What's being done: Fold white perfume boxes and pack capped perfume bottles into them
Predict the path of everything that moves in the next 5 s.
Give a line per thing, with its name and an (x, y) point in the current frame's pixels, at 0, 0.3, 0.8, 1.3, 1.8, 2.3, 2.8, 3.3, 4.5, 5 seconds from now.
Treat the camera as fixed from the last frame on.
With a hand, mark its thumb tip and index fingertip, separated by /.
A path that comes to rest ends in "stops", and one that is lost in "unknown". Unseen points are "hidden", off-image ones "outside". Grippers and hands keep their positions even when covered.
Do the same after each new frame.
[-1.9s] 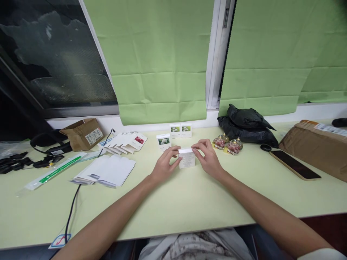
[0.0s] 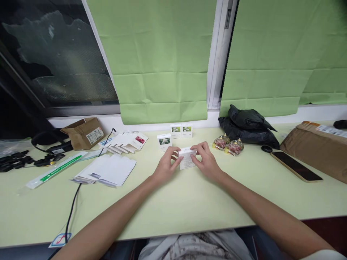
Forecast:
white perfume box with dark green flower picture: (187, 158) (188, 157) (188, 157) (187, 157) (191, 153) (192, 152) stops
white perfume box with dark green flower picture: (165, 142) (165, 142) (165, 142) (165, 142) (165, 142) (176, 150) stops
left hand: (182, 158)/(181, 152) (182, 160)/(184, 153) (182, 159)/(180, 149) (181, 157)/(178, 148) (163, 147)/(159, 140) (171, 153)/(172, 146) (172, 153)/(173, 147) (173, 154)/(174, 148) (172, 150)/(168, 152) (172, 148)/(169, 152)
right hand: (194, 155)/(191, 150) (191, 157)/(191, 144) (192, 157)/(189, 148) (192, 158)/(190, 146) (195, 154)/(196, 142) (195, 154)/(194, 146) (196, 153)/(195, 146) (196, 152)/(195, 144) (197, 153)/(200, 151) (197, 151)/(199, 150)

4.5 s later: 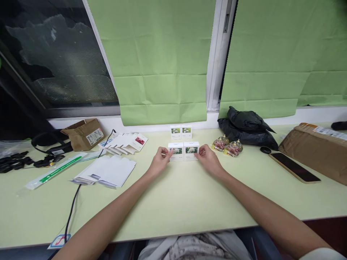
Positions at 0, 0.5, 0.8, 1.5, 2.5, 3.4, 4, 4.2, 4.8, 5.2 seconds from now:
white perfume box with dark green flower picture: (191, 151) (192, 150) (192, 148) (190, 146) (190, 145) (188, 135) stops
white perfume box with dark green flower picture: (176, 152) (176, 151) (177, 150) (176, 146) (176, 145) (176, 136) stops
left hand: (172, 151)/(168, 153) (171, 149)/(169, 153) (174, 149)/(169, 152) (175, 150)/(170, 148) (173, 149)/(171, 147) (176, 143)/(173, 137) (177, 150)/(174, 142) (177, 160)/(179, 155) stops
right hand: (196, 154)/(200, 152) (197, 152)/(198, 151) (196, 152)/(197, 150) (195, 152)/(197, 149) (195, 153)/(194, 146) (193, 145)/(191, 136) (193, 147)/(192, 139) (193, 153)/(191, 147) (193, 159)/(189, 154) (194, 159)/(190, 154)

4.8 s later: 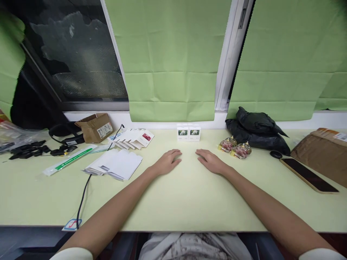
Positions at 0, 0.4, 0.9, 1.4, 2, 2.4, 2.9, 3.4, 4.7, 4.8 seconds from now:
left hand: (181, 160)/(183, 155) (181, 159)/(183, 154) (181, 159)/(183, 154) (181, 160)/(183, 154) (181, 160)/(183, 154) (178, 155)/(180, 152) (155, 149)/(150, 145) (153, 149)/(147, 147) stops

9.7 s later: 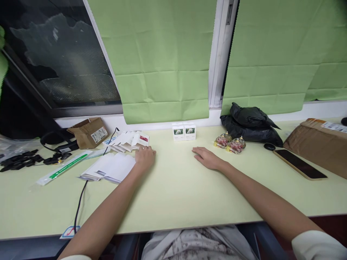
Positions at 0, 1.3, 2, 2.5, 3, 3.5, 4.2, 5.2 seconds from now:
white perfume box with red flower picture: (142, 141) (167, 148) (183, 155) (181, 158) (186, 156) (186, 155) (187, 151) (185, 151)
left hand: (154, 151)/(149, 151) (180, 160)/(172, 164) (187, 163)/(183, 171) (176, 154)/(179, 152) (178, 156)/(183, 153) (178, 165)/(185, 151) (179, 156)/(181, 146) (182, 155)/(182, 144)

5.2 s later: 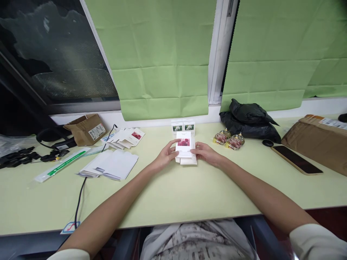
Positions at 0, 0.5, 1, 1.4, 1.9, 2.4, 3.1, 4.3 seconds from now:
left hand: (181, 152)/(181, 140) (179, 148)/(181, 142) (179, 146)/(179, 141) (176, 146)/(181, 145) (183, 156)/(184, 149) (182, 155)/(184, 148) (178, 157)/(185, 148) (180, 158)/(185, 152)
right hand: (190, 151)/(191, 148) (190, 150)/(190, 146) (192, 149)/(188, 141) (190, 154)/(187, 144) (190, 153)/(189, 146) (191, 154)/(188, 147) (193, 155)/(186, 147) (190, 159)/(186, 151)

